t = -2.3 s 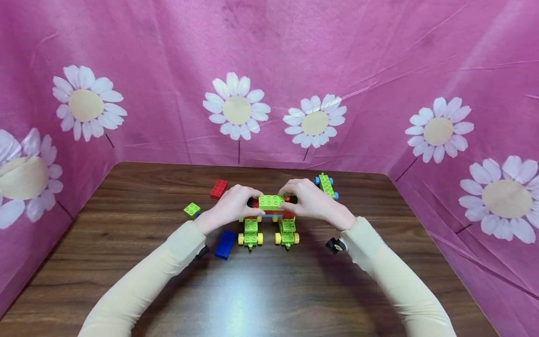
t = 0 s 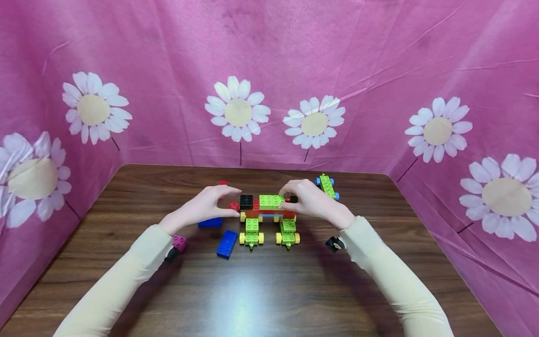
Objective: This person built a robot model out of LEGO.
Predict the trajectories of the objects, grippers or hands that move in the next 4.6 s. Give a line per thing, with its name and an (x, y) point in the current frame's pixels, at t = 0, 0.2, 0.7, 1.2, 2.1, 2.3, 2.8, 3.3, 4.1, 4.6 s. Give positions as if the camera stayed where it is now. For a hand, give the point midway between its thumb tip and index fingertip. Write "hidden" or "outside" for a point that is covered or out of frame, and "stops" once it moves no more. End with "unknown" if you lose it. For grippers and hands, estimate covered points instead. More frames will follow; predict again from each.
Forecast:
blue rectangular LEGO brick: (211, 223) (211, 223) (210, 219) (209, 219) (217, 197) (222, 190) (241, 184) (263, 190) (273, 196) (274, 196)
left hand: (243, 205) (233, 210) (217, 220) (214, 221) (221, 199) (225, 192) (243, 186) (266, 192) (277, 197) (277, 196)

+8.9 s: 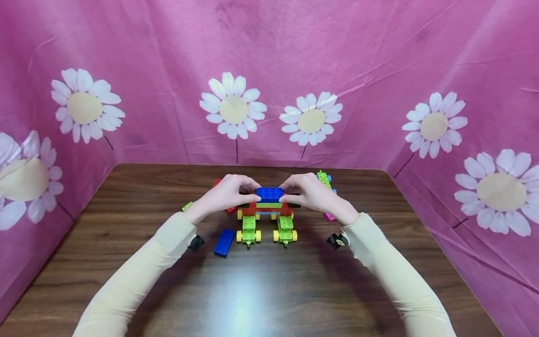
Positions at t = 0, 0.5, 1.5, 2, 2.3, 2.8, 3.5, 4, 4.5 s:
blue rectangular LEGO brick: (224, 242) (224, 242) (222, 236) (217, 225) (215, 225) (214, 225) (215, 189) (242, 181) (263, 187)
left hand: (265, 195) (247, 192) (228, 232) (223, 228) (219, 229) (215, 226) (213, 190) (240, 182) (263, 186)

